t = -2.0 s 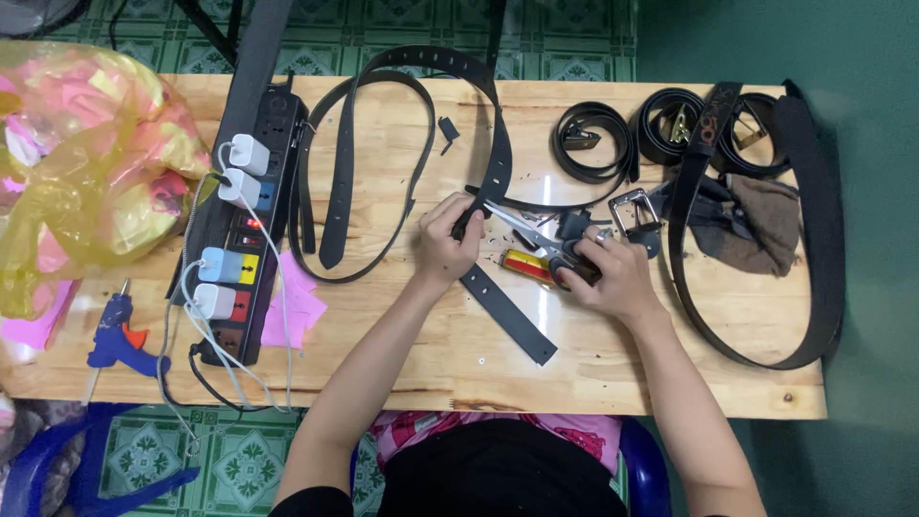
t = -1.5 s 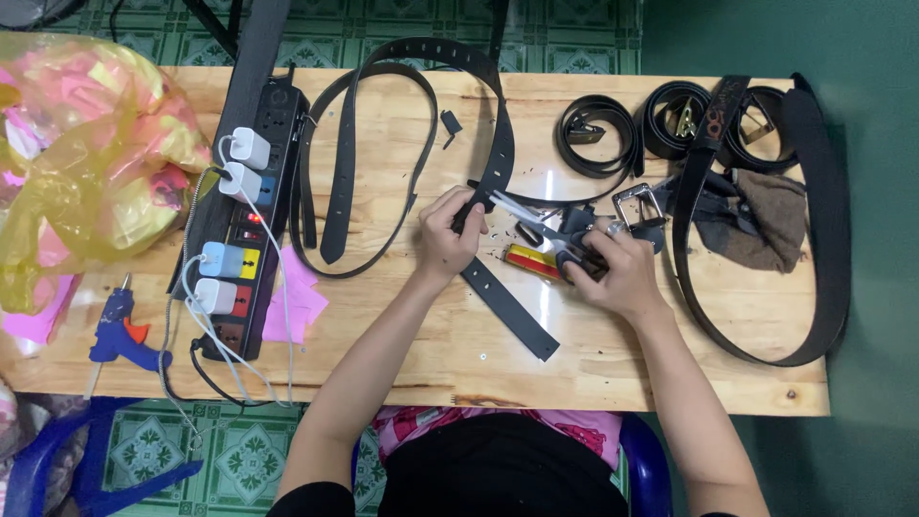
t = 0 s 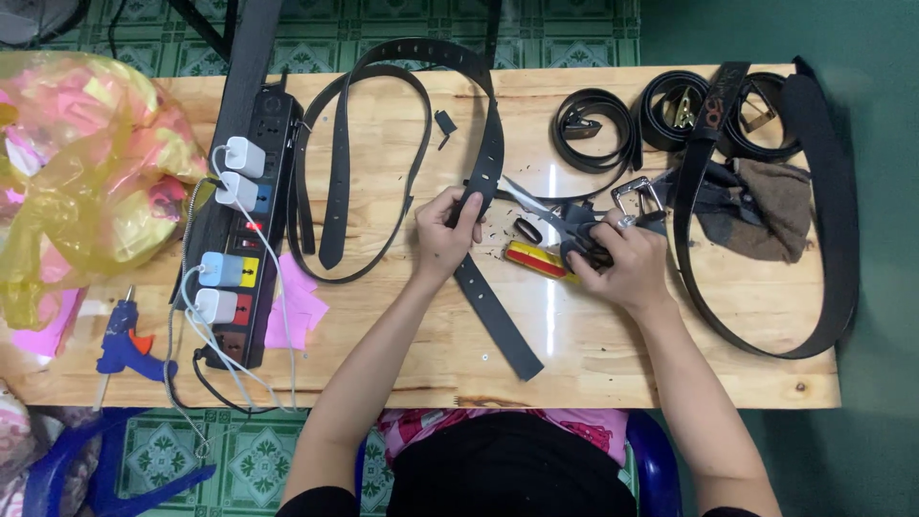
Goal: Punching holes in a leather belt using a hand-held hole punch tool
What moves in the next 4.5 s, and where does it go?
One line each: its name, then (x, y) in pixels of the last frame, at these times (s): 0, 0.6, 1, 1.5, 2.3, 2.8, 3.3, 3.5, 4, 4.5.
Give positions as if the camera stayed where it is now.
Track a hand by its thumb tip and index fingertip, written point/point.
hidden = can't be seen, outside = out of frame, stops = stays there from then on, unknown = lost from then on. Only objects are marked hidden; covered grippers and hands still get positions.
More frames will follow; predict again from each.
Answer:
black leather belt with punched holes: (492, 138) (493, 136) (494, 137) (501, 140) (506, 141) (503, 140) (505, 141) (504, 140) (495, 133) (485, 121)
left hand: (480, 191)/(484, 212) (475, 197)/(485, 206) (478, 195)/(485, 216) (482, 196)/(492, 192) (486, 194)/(494, 197) (487, 199)/(497, 194) (489, 201)/(497, 190) (485, 199)/(497, 187) (477, 187)/(487, 183) (474, 188)/(470, 190)

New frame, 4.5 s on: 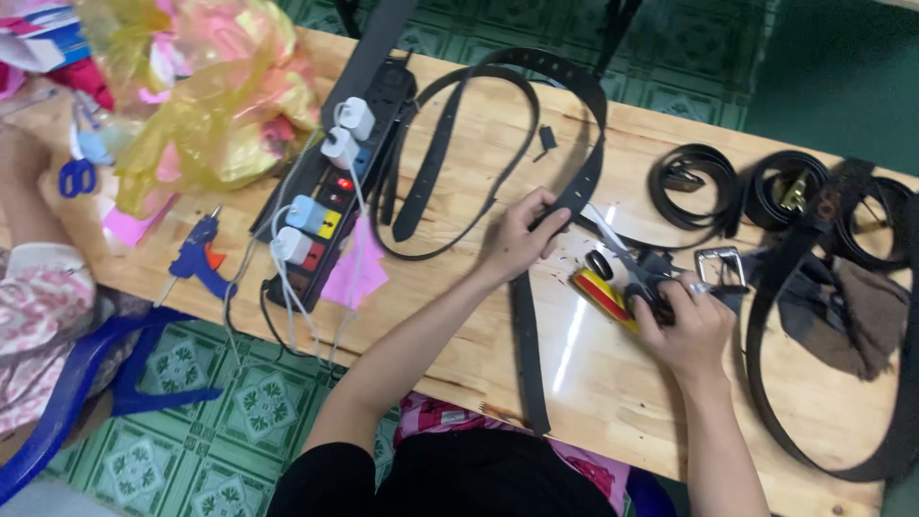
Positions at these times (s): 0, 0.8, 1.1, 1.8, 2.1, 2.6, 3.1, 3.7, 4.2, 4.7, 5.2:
black leather belt with punched holes: (596, 151) (601, 160) (595, 163) (601, 169) (600, 170) (597, 166) stops
left hand: (564, 211)/(560, 211) (563, 218)/(569, 218) (565, 221)/(571, 222) (570, 226)/(576, 226) (569, 228)/(577, 228) (567, 223)/(573, 225) (561, 216)/(561, 220) stops

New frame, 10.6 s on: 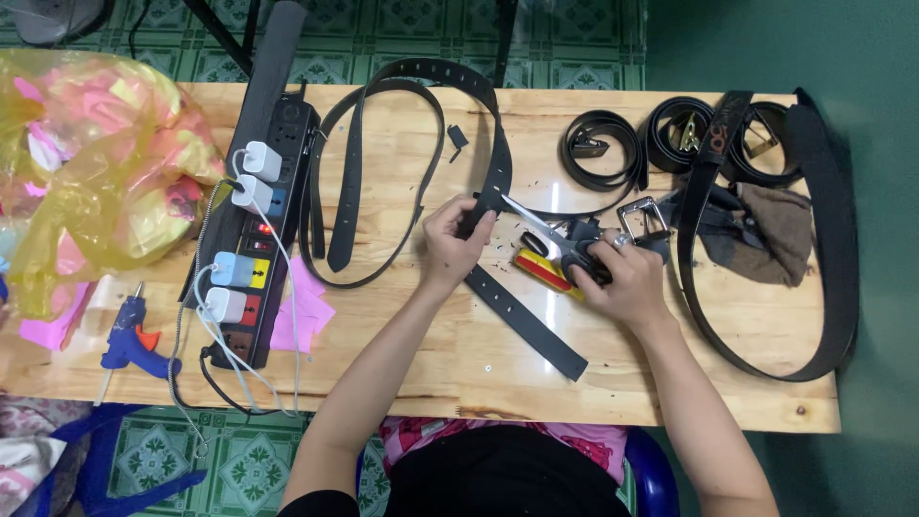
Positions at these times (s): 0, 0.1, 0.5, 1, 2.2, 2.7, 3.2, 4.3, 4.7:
black leather belt with punched holes: (500, 151) (501, 151) (501, 150) (499, 149) (516, 149) (517, 153) (512, 153) (520, 148) (523, 148)
left hand: (490, 211)/(490, 215) (489, 207)/(491, 217) (489, 211)/(493, 215) (482, 209)/(492, 215) (491, 207)/(505, 195) (493, 209)/(505, 199) (498, 213)/(506, 202) (494, 207)/(512, 192) (497, 208)/(511, 189)

